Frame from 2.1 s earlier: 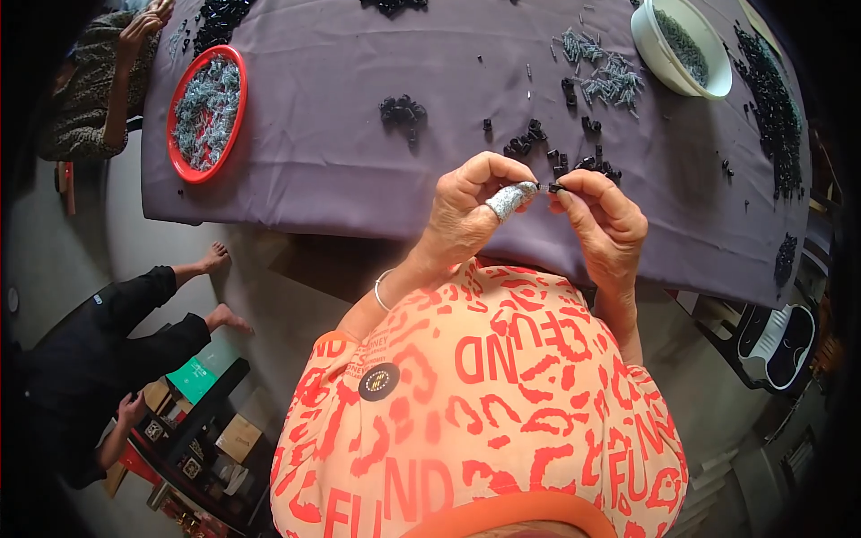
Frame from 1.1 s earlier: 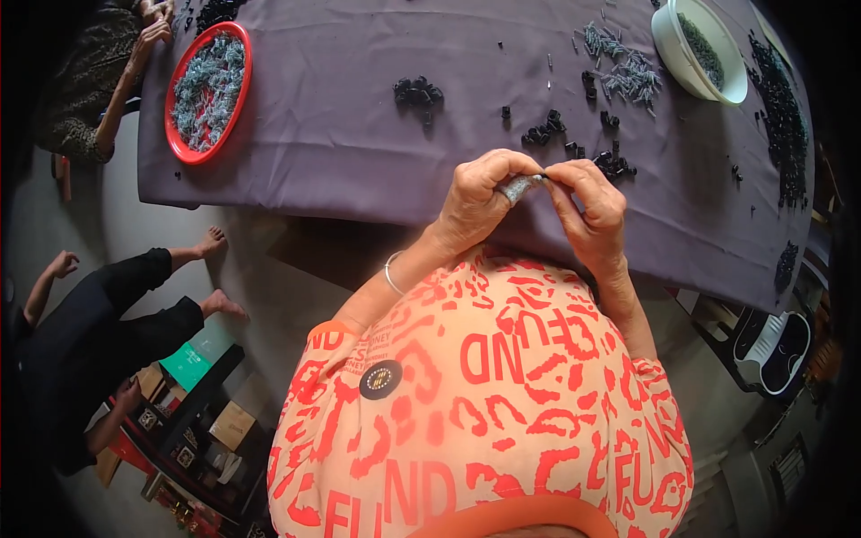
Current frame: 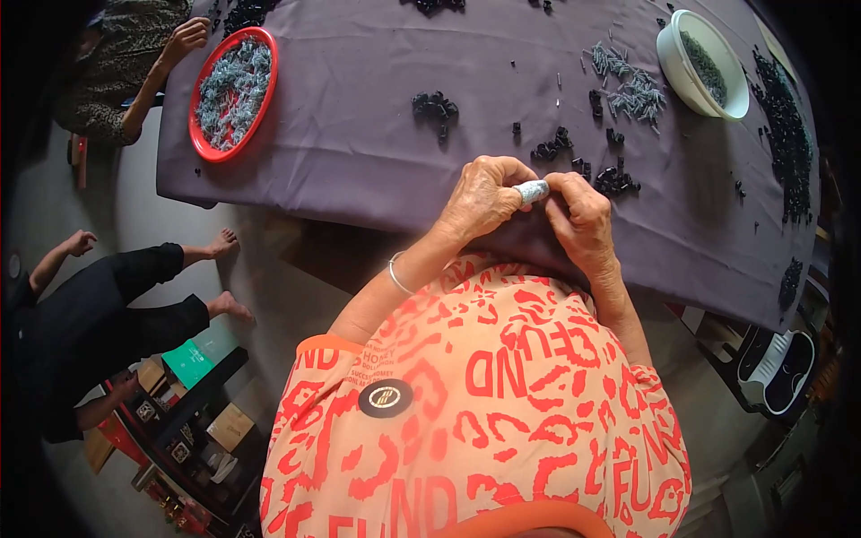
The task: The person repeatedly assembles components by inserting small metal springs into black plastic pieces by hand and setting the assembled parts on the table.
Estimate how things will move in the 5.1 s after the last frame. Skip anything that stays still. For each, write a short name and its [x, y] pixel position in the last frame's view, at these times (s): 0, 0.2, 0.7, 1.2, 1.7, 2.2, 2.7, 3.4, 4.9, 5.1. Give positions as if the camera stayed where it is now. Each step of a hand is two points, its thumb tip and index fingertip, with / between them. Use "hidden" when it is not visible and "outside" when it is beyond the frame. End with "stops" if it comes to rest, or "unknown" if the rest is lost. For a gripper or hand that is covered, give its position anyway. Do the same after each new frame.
small black plastic piece: [517, 129] [517, 129] [517, 129] [517, 129] [517, 129] [517, 129] [517, 129] hidden [539, 177] [542, 186]
small metal spring: hidden hidden hidden hidden hidden hidden hidden [561, 146] [544, 178] [547, 186]
left hand: [535, 188]/[531, 184] [542, 192]/[538, 191] [536, 201]/[538, 188] [530, 200]/[524, 187] [497, 152]/[499, 140] [472, 127]/[474, 111] [503, 162]/[498, 137] [509, 137]/[513, 127] [531, 185]/[534, 173] [537, 193]/[542, 183]
right hand: [550, 197]/[547, 183] [552, 202]/[549, 186] [526, 196]/[522, 164] [507, 196]/[495, 154] [605, 132]/[606, 127] [594, 130]/[598, 122] [555, 85]/[562, 83] [567, 153]/[568, 146] [549, 180]/[553, 175] [550, 187]/[554, 185]

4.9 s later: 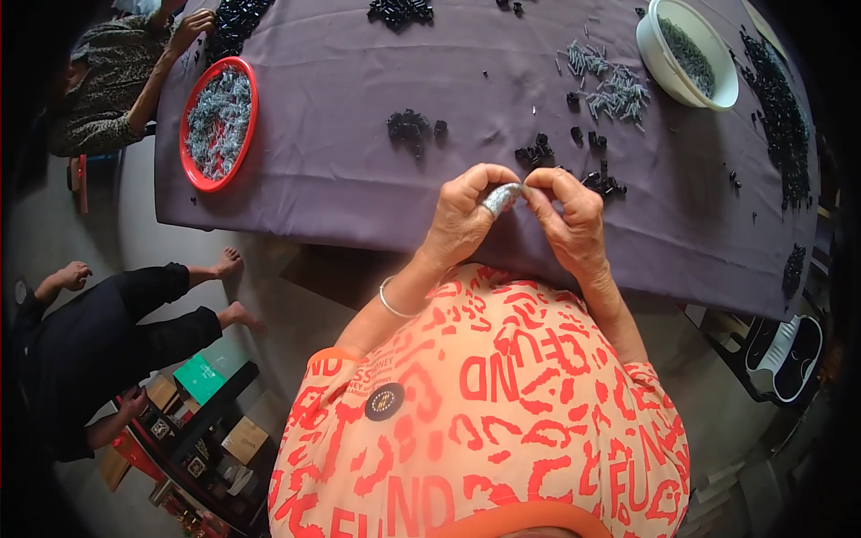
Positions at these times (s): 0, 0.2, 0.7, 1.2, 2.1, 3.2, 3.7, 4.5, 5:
small black plastic piece: [518, 187] [521, 196] [523, 188] [515, 187] [514, 185] [530, 208] [530, 212] hidden hidden
small metal spring: [523, 187] [528, 195] [532, 189] [523, 187] [521, 183] [535, 207] hidden hidden hidden
black plastic cap: hidden hidden hidden [561, 149] [569, 194] [546, 208] [537, 209] hidden hidden
left hand: [511, 194]/[514, 182] [517, 202]/[522, 192] [517, 195]/[521, 187] [508, 192]/[513, 186] [505, 189]/[509, 179] [518, 217]/[522, 203] [522, 221]/[524, 209] [516, 210]/[518, 205] [523, 212]/[522, 211]
right hand: [529, 188]/[533, 183] [530, 196]/[534, 193] [571, 152]/[574, 150] [555, 154]/[559, 139] [561, 202]/[572, 184] [551, 215]/[551, 197] [543, 219]/[542, 207] [532, 212]/[523, 182] [532, 223]/[526, 184]

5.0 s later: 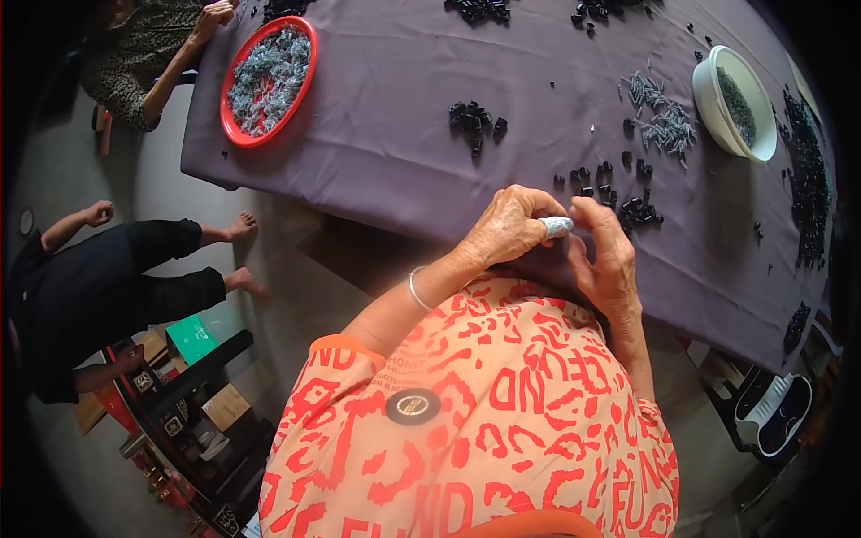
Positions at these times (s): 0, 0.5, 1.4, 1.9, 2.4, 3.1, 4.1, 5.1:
small black plastic piece: hidden hidden hidden [577, 212] [564, 194] [569, 195] [559, 207] [562, 207]
left hand: [562, 224]/[560, 223] [543, 232]/[534, 218] [490, 142]/[495, 123] [568, 214]/[571, 219] [549, 196]/[558, 193] [557, 197]/[568, 192] [544, 209]/[553, 198] [555, 210]/[562, 211]
right hand: [569, 236]/[573, 197] [507, 243]/[515, 188] [587, 192]/[592, 180] [601, 211]/[608, 195] [636, 149]/[639, 146] [588, 206]/[587, 194] [579, 217]/[574, 204] [573, 213]/[576, 208]

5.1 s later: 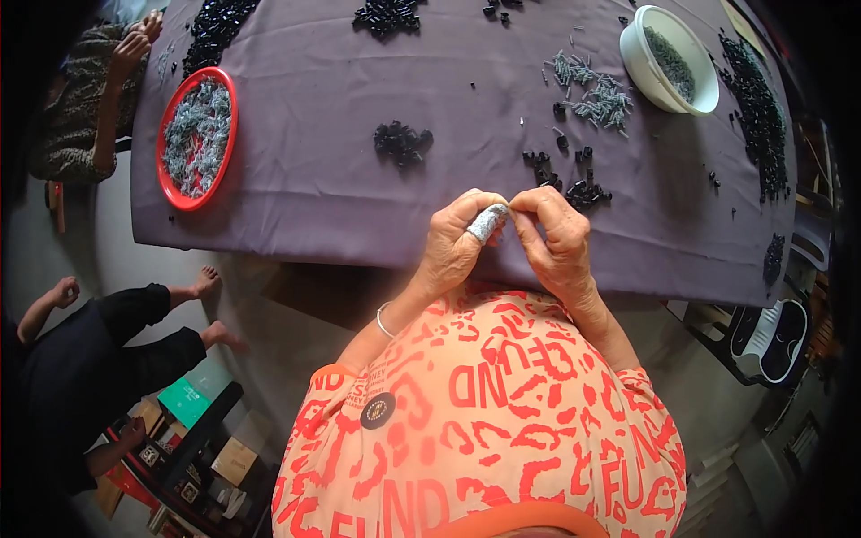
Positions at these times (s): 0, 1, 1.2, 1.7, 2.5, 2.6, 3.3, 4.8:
small black plastic piece: [506, 207] [502, 200] [504, 201] [501, 211] [515, 223] [514, 223] [513, 231] hidden
black plastic cap: hidden [559, 179] [548, 194] [540, 193] [525, 222] [524, 222] [519, 231] [510, 215]
left hand: [499, 212]/[506, 211] [493, 206]/[501, 203] [493, 207]/[502, 205] [493, 214]/[500, 212] [502, 231]/[505, 217] [502, 232]/[505, 217] [497, 237]/[502, 224] [494, 219]/[499, 206]
right hand: [518, 210]/[519, 206] [561, 183]/[562, 168] [556, 200]/[551, 177] [533, 200]/[536, 176] [535, 231]/[535, 214] [534, 231]/[533, 216] [528, 238]/[527, 225] [520, 218]/[518, 195]

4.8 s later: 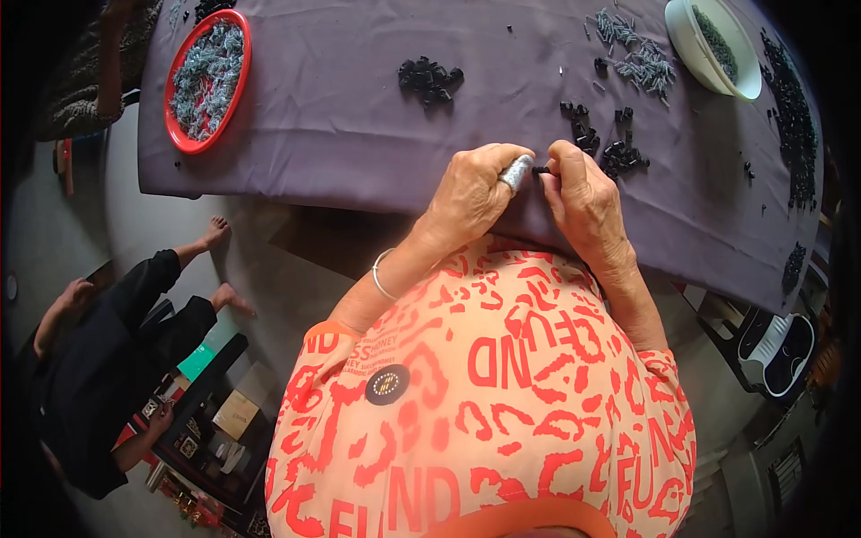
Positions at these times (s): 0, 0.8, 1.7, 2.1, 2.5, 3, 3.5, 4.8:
small black plastic piece: hidden hidden hidden hidden hidden [569, 118] [548, 138] [534, 158]
small metal spring: hidden hidden hidden hidden hidden [605, 147] [568, 149] [542, 158]
left hand: [524, 172]/[530, 159] [539, 174]/[536, 173] [516, 178]/[515, 167] [460, 97]/[464, 83] [550, 115]/[551, 97] [551, 118]/[559, 104] [530, 131]/[537, 127] [523, 158]/[528, 152]
right hand: [552, 175]/[551, 148] [551, 184]/[541, 144] [498, 177]/[495, 138] [592, 90]/[598, 82] [623, 126]/[626, 120] [609, 152]/[614, 147] [572, 157]/[574, 148] [595, 125]/[598, 114]

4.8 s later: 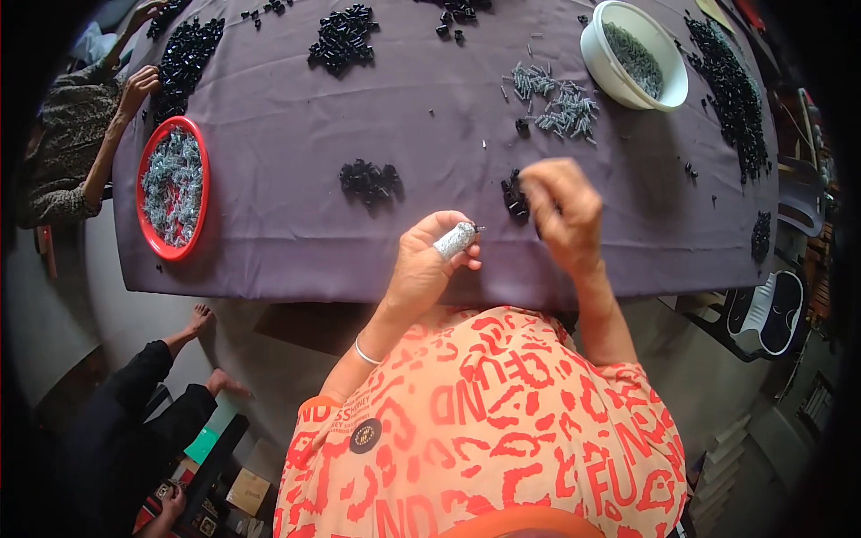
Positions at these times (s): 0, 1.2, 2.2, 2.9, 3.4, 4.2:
small black plastic piece: [475, 229] [484, 227] [485, 225] [489, 237] [491, 243] [489, 224]
black plastic cap: hidden [524, 173] [514, 225] [507, 236] [498, 240] [495, 221]
left hand: [464, 231]/[468, 224] [471, 232]/[474, 220] [471, 232]/[474, 216] [478, 241]/[478, 228] [480, 248]/[479, 234] [472, 223]/[480, 208]
right hand: [526, 184]/[527, 174] [527, 182]/[525, 159] [522, 231]/[516, 210] [513, 245]/[513, 229] [506, 249]/[504, 234] [502, 225]/[501, 216]

